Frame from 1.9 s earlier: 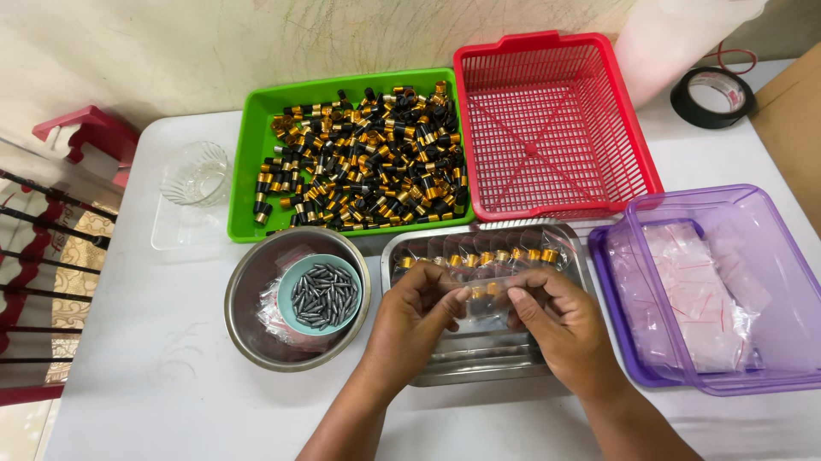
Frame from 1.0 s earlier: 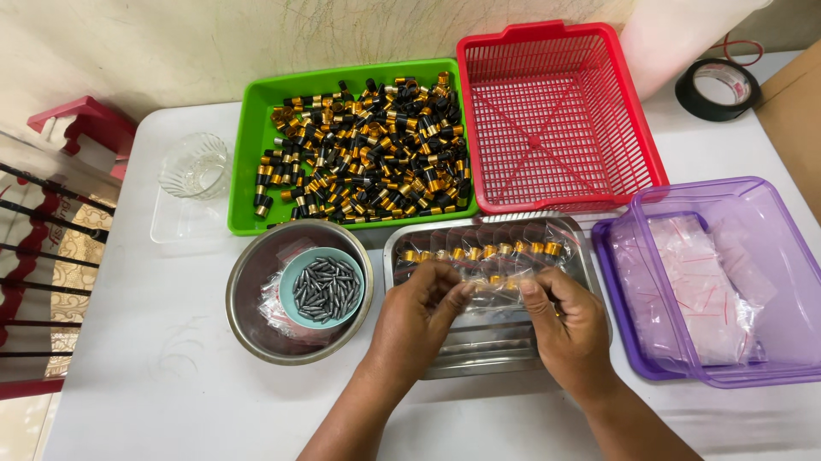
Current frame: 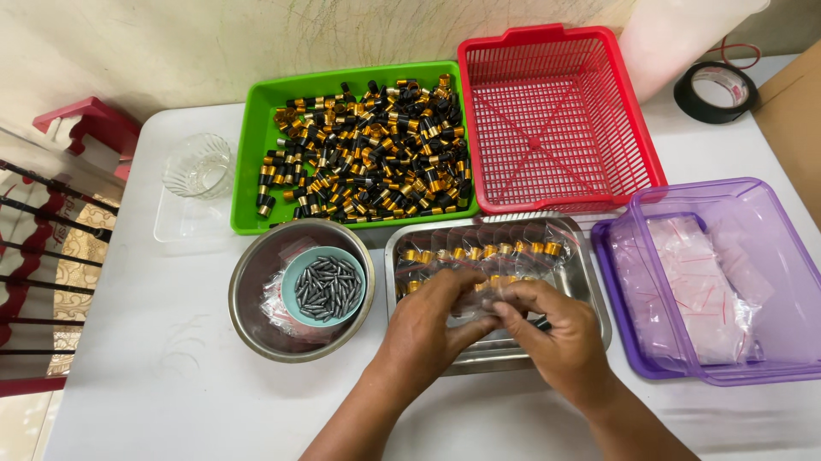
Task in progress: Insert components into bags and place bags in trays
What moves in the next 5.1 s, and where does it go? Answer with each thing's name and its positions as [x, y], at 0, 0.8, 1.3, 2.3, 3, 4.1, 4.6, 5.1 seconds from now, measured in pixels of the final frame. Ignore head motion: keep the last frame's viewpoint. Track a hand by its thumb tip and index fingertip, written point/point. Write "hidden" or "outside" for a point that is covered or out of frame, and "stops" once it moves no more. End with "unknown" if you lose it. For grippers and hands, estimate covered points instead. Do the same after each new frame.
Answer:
small clear zip bag: [482, 298] [493, 273] [483, 295] [464, 289] [467, 278] [482, 280] [481, 275] [485, 282]
black and gold cylindrical component: [541, 324] [541, 324] [542, 320] [543, 315] [514, 265] [462, 298] [462, 284] [467, 287]
left hand: [498, 322]/[482, 279] [456, 278]/[445, 253] [486, 301]/[482, 274] [478, 306]/[463, 269] [477, 296]/[459, 258] [493, 314]/[474, 263] [478, 295]/[468, 276] [483, 296]/[476, 280]
right hand: [497, 314]/[497, 299] [529, 286]/[523, 270] [493, 320]/[476, 302] [551, 326]/[560, 325] [525, 280]/[530, 254] [492, 298]/[477, 293] [505, 290]/[486, 283] [501, 295]/[482, 294]

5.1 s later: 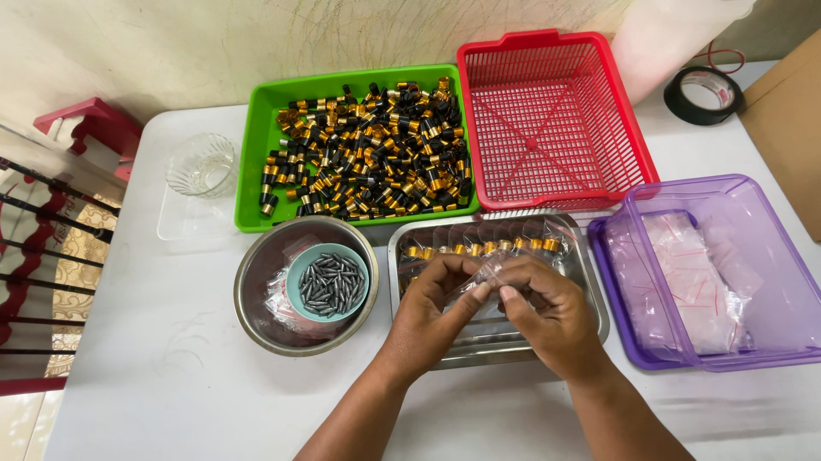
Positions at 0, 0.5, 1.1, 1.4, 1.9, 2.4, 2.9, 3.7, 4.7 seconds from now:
small clear zip bag: [488, 274] [485, 268] [480, 278] [478, 285] [479, 281] [482, 287] [482, 288] [481, 294] [471, 285]
black and gold cylindrical component: [470, 280] [474, 283] [471, 290] [470, 294] [468, 300] [478, 304] [478, 306] [477, 309] [456, 294]
left hand: [486, 288]/[478, 272] [462, 268]/[461, 271] [491, 287]/[477, 267] [488, 281]/[484, 277] [467, 269]/[470, 272] [485, 283]/[484, 282] [484, 284]/[483, 287] [478, 279]/[480, 288] [456, 266]/[458, 278]
right hand: [504, 285]/[485, 285] [511, 273]/[508, 268] [504, 275]/[500, 272] [492, 284]/[488, 283] [500, 278]/[497, 278] [490, 287]/[489, 287] [488, 290]/[486, 291] stops

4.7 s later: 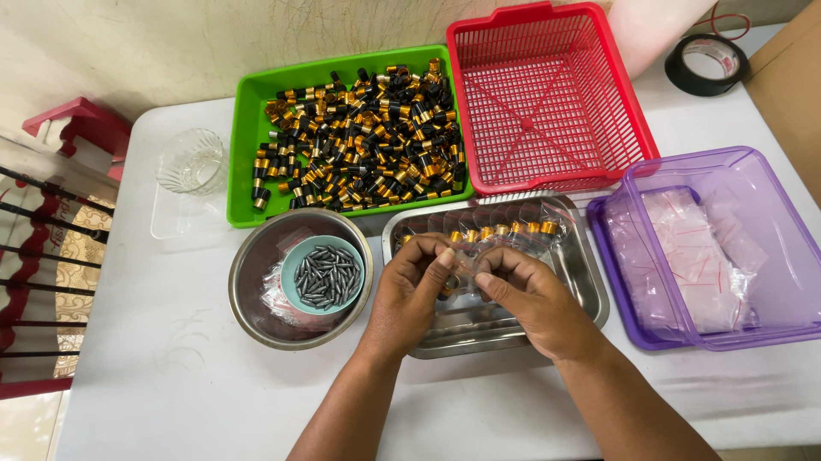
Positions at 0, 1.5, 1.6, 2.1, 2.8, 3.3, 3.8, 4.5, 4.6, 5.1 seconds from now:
small clear zip bag: [464, 271] [549, 229] [550, 231] [500, 267] [562, 253] [547, 257] [542, 260] stops
black and gold cylindrical component: [450, 282] [536, 248] [538, 248] [482, 280] [552, 261] [544, 268] hidden hidden hidden hidden
left hand: [448, 253]/[452, 265] [478, 272]/[466, 243] [490, 278]/[481, 249] [504, 292]/[498, 275] [484, 274]/[470, 244] [533, 334]/[532, 305] [555, 321]/[546, 300] [536, 323]/[531, 289] [536, 323]/[531, 288] [513, 324]/[504, 299]
right hand: [480, 276]/[476, 281] [573, 226]/[561, 222] [577, 226]/[562, 222] [518, 261]/[507, 259] [571, 250]/[557, 239] [549, 244]/[551, 238] [556, 276]/[552, 275] [554, 278]/[547, 271] [553, 278]/[546, 270] [535, 290]/[538, 264]

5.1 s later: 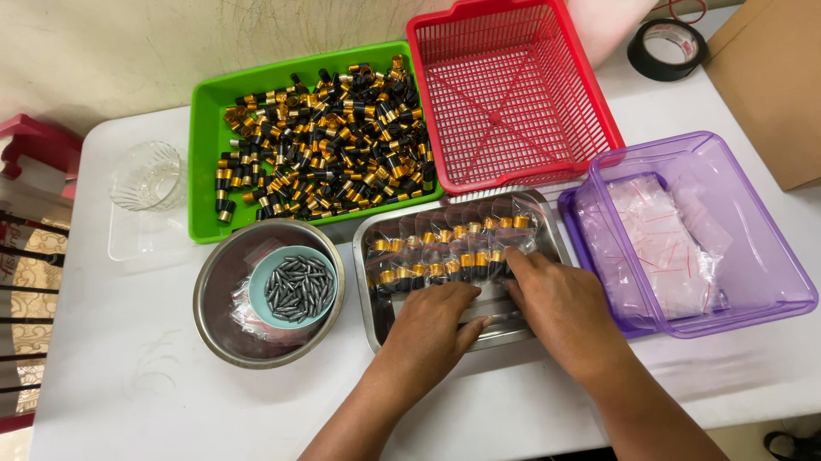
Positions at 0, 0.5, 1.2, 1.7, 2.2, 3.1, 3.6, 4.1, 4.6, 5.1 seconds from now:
small clear zip bag: [511, 251] [511, 250] [512, 255] [513, 255] [511, 250] [520, 242] [516, 248] [511, 250] [494, 250] [497, 251]
left hand: [488, 323]/[479, 298] [489, 323]/[480, 296] [496, 325]/[489, 301] [495, 327]/[492, 295] [534, 327]/[532, 293] [538, 329]/[527, 298] [540, 328]/[523, 308] [524, 321]/[515, 295] [393, 308]/[388, 283] [205, 319]/[217, 314]
right hand: [510, 285]/[511, 259] [504, 285]/[507, 262] [525, 285]/[518, 268] [527, 271]/[516, 244] [522, 245]/[511, 232] [541, 239]/[530, 220] [531, 279]/[525, 272] [523, 273]/[523, 254] [494, 259]/[497, 253] [494, 274]/[493, 266]

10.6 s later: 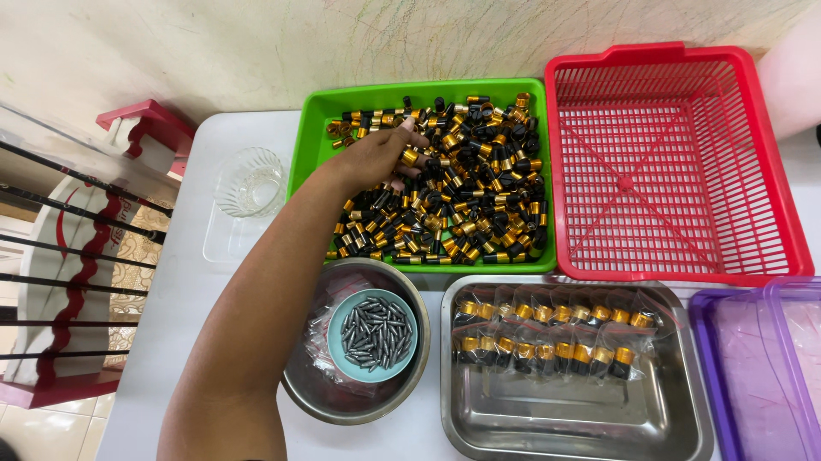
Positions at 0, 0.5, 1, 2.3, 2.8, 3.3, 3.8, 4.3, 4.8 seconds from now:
black and gold cylindrical component: [412, 158] [392, 163] [400, 218] [648, 387] [684, 402] [662, 394] [595, 363] [614, 384] [608, 382]
left hand: [411, 119]/[428, 146] [397, 184]/[403, 165] [420, 229]/[400, 220] unknown

